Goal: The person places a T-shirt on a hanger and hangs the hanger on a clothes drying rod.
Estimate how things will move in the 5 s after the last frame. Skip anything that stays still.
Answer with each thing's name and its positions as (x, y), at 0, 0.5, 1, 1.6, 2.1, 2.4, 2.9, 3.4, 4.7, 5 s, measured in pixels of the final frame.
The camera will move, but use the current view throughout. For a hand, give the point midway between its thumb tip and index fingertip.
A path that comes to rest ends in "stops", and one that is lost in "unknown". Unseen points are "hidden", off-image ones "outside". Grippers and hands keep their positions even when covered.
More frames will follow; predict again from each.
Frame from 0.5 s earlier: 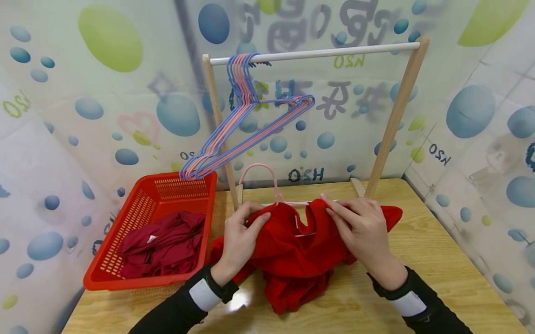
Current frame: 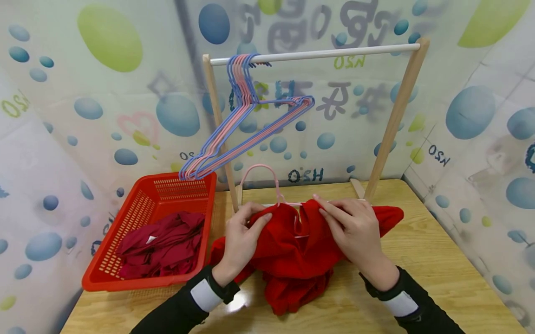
pink hanger: (279, 199) (285, 200) (299, 204) (313, 207) (322, 205) (324, 205) (330, 203) (321, 205) (301, 202) (297, 201)
left hand: (276, 213) (282, 215) (292, 217) (295, 212) (242, 235) (232, 238) (232, 230) (266, 230) (259, 224) (256, 223)
right hand: (325, 204) (321, 206) (328, 211) (337, 215) (344, 213) (346, 213) (352, 211) (343, 211) (356, 217) (369, 217)

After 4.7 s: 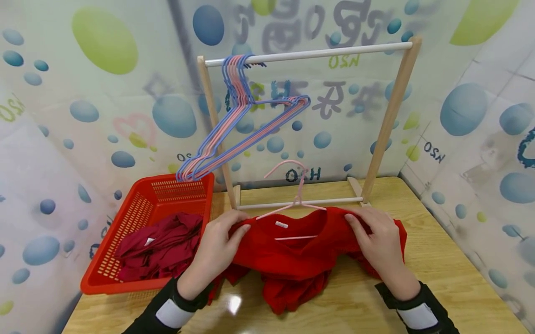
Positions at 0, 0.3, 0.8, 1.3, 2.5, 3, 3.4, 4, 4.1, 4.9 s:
bright red T-shirt: (298, 260) (297, 257) (301, 255) (302, 254) (295, 257) (298, 258) (300, 255) (304, 250) (304, 250) (300, 255)
pink hanger: (298, 201) (294, 200) (280, 193) (278, 193) (290, 200) (299, 199) (318, 193) (341, 191) (341, 191) (310, 197)
left hand: (257, 223) (253, 222) (243, 218) (243, 219) (250, 222) (261, 221) (240, 220) (227, 226) (228, 228) (258, 222)
right hand: (353, 215) (365, 214) (393, 221) (416, 217) (351, 215) (361, 213) (374, 209) (395, 211) (395, 212) (370, 213)

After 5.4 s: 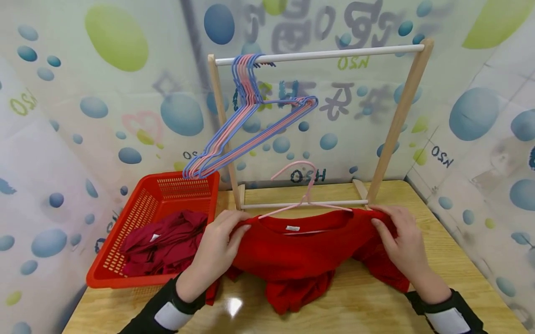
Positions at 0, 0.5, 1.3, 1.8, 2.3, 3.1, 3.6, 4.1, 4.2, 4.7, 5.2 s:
bright red T-shirt: (305, 256) (306, 254) (308, 255) (308, 256) (313, 252) (331, 237) (349, 219) (368, 212) (372, 210) (385, 193) (392, 177)
pink hanger: (306, 199) (289, 193) (301, 197) (304, 200) (326, 193) (357, 175) (388, 147) (413, 126) (417, 122) (432, 97) (435, 72)
right hand: (380, 213) (412, 217) (394, 209) (378, 229) (401, 229) (432, 230) (452, 213) (471, 198) (474, 195) (491, 171) (500, 145)

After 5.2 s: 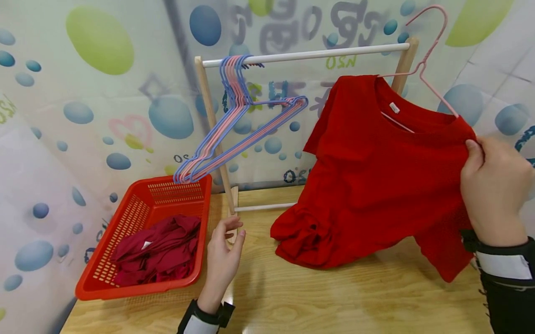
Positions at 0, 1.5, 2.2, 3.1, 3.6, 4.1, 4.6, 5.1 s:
bright red T-shirt: (383, 174) (374, 185) (373, 188) (383, 186) stops
pink hanger: (420, 70) (382, 89) (380, 93) stops
right hand: (485, 140) (447, 142) (438, 138) (289, 158) (244, 156) (232, 147) (228, 143) (238, 139)

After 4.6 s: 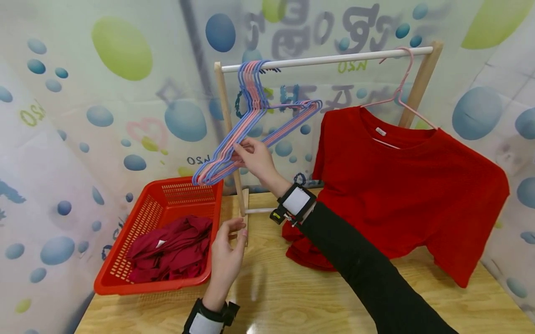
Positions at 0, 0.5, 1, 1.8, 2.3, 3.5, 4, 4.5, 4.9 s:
blue hanger: (267, 109) (274, 108) (283, 106) (300, 103) (307, 121) (324, 170) (329, 175) (330, 183) (336, 185)
right hand: (240, 146) (250, 142) (265, 136) (281, 133) (293, 161) (328, 212) (342, 216) (350, 219) (360, 219)

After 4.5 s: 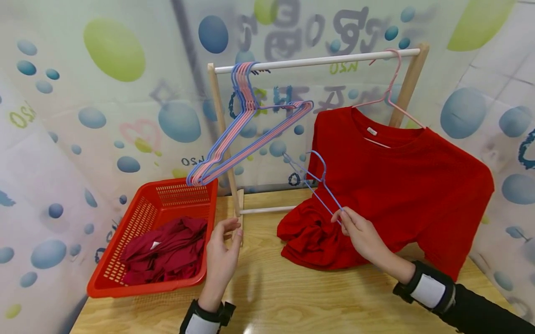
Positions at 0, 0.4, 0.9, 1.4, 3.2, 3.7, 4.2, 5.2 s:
blue hanger: (323, 182) (329, 184) (341, 181) (340, 184) (331, 199) (333, 199) stops
maroon T-shirt: (166, 251) (166, 251) (166, 251) (166, 251) (166, 251) (172, 248) (174, 249) (181, 235)
left hand: (246, 225) (246, 225) (247, 226) (246, 226) (163, 245) (162, 243) (167, 243) (169, 211)
right hand: (343, 217) (352, 217) (363, 212) (366, 214) (359, 227) (360, 229) stops

